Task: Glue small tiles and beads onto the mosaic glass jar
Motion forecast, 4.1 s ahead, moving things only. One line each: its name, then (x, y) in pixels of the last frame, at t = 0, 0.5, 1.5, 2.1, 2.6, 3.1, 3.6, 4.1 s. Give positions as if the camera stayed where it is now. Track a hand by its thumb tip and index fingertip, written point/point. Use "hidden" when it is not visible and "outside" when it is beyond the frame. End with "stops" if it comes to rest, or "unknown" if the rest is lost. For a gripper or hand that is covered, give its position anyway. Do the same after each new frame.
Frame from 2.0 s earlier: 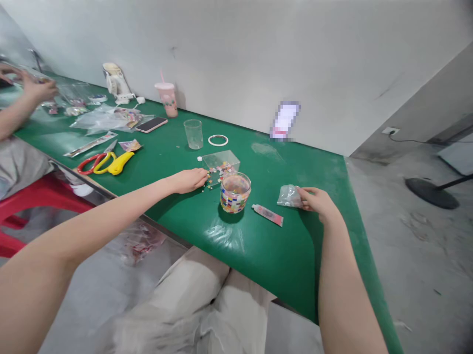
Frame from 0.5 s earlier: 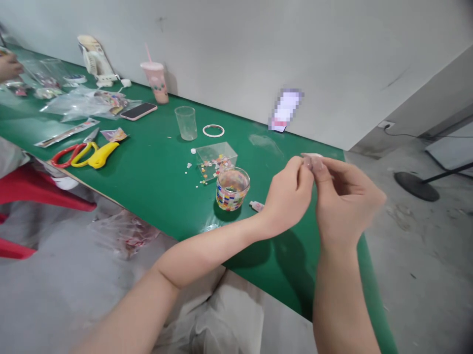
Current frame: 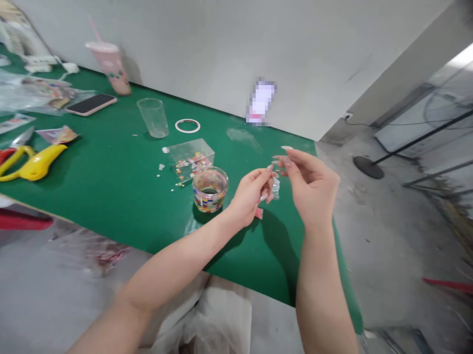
left hand: (275, 170)/(274, 181) (274, 161)/(277, 170) (276, 161)/(281, 194) (274, 150)/(280, 172) (273, 163)/(276, 168) (280, 168)/(281, 180) (273, 160)/(275, 176) (270, 162)/(270, 178)
right hand: (286, 163)/(285, 151) (283, 163)/(283, 152) (293, 160)/(295, 149) (276, 169)/(279, 153) (276, 174)/(305, 133) (274, 182)/(280, 155) (283, 174)/(287, 176) (273, 174)/(282, 175)

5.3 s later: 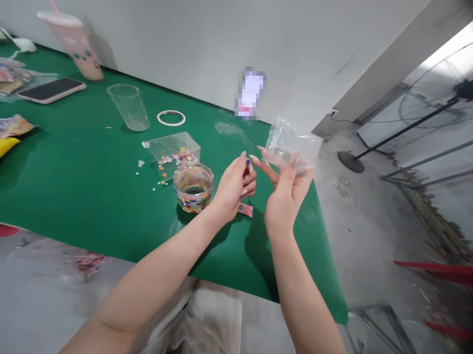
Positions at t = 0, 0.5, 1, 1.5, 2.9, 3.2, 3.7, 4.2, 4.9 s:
small clear plastic bag: (292, 148) (262, 155) (280, 157) (309, 147) (245, 161) (245, 162) (259, 155) (258, 158) (249, 162)
small blue mosaic tile: (248, 163) (239, 158) hidden hidden (237, 162) (237, 163) stops
left hand: (248, 150)/(248, 171) (234, 156)/(239, 169) (241, 161)/(241, 170) (240, 150)/(248, 172) (234, 144)/(238, 173) (234, 146)/(237, 174) (236, 147)/(240, 175) (238, 148)/(241, 177) (236, 156)/(239, 174)
right hand: (290, 159)/(292, 152) (261, 171)/(264, 160) (279, 167)/(269, 156) (294, 161)/(293, 157) (257, 173)/(256, 167) (258, 174)/(255, 168) (262, 165)/(263, 164) (265, 166)/(263, 164) (258, 169)/(256, 164)

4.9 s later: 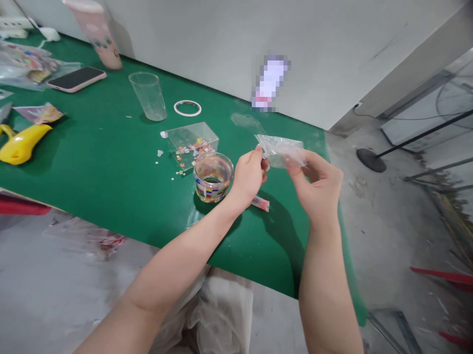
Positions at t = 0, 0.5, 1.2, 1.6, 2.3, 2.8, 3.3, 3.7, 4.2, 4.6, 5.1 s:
mosaic glass jar: (214, 178) (214, 178) (214, 178) (214, 178) (214, 178) (214, 178) (214, 178) (212, 181) (230, 193) stops
small clear plastic bag: (282, 151) (281, 151) (295, 146) (281, 151) (280, 154) (278, 166) (276, 177) stops
small blue mosaic tile: (265, 155) (264, 155) (266, 155) (263, 154) (265, 155) (295, 174) (251, 259) (158, 235) (186, 210) (205, 192) (226, 174)
left hand: (260, 146)/(264, 165) (262, 147)/(266, 166) (261, 145)/(265, 166) (262, 141)/(263, 164) (262, 146)/(265, 166) (299, 150)/(293, 195) (242, 216)/(250, 290) (157, 213)/(164, 249) (163, 192)/(185, 209) (207, 170)/(210, 178) (222, 162)/(215, 171)
right hand: (286, 160)/(283, 155) (287, 162)/(282, 156) (292, 157)/(290, 154) (284, 161)/(283, 156) (291, 163)/(283, 158) (276, 173)/(281, 183) (237, 195)/(253, 152) (195, 198)/(217, 162) (224, 200)/(226, 170) (219, 189)/(227, 177) (225, 183)/(229, 180)

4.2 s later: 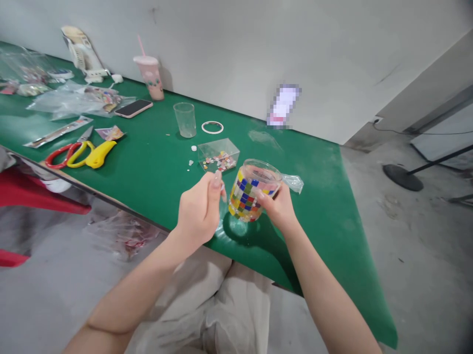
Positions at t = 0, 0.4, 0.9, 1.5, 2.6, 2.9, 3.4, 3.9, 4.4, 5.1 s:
mosaic glass jar: (253, 191) (253, 193) (253, 194) (251, 197) (250, 203) (251, 204) (251, 202) (252, 203) (252, 202) (258, 188)
small blue mosaic tile: (221, 199) (235, 188) (250, 175) (253, 173) (251, 176) (251, 177) (252, 176) (252, 176) (252, 176) (256, 171)
left hand: (215, 179)/(222, 197) (239, 170)/(238, 178) (249, 165)/(241, 174) (254, 164)/(241, 172) (253, 167)/(253, 176) (255, 170)/(249, 181) (254, 170)/(247, 182) (256, 169)/(246, 184) (255, 168)/(246, 183) (234, 175)/(217, 211)
right hand: (251, 192)/(250, 173) (246, 185)/(250, 179) (250, 181)/(251, 182) (256, 176)/(244, 182) (258, 179)/(239, 179) (259, 180)/(238, 181) (258, 179)/(239, 177) (259, 180)/(242, 180) (260, 179)/(242, 178) (258, 175)/(256, 179)

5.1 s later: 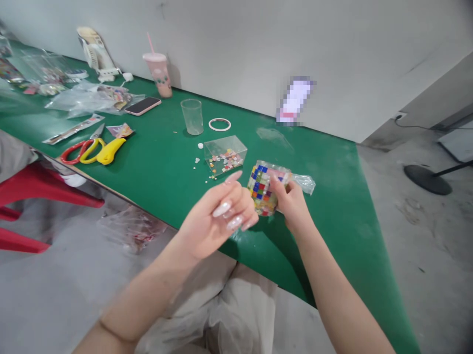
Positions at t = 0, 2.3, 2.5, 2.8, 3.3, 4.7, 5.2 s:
mosaic glass jar: (266, 188) (261, 180) stops
right hand: (267, 175)/(264, 178) (264, 203)/(256, 201) (266, 202)/(259, 201) (268, 205)/(260, 196) (268, 210)/(258, 201) (266, 201)/(262, 198) (269, 205)/(261, 196)

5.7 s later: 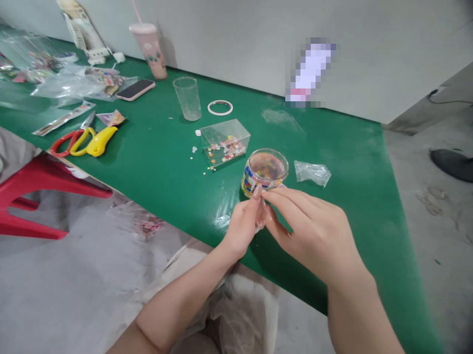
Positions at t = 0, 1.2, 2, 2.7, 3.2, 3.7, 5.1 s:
right hand: (270, 203)/(262, 202) (274, 207)/(264, 199) (275, 209)/(267, 204) (274, 210)/(263, 198) (273, 222)/(256, 213) (269, 224)/(254, 217) (269, 221)/(257, 218)

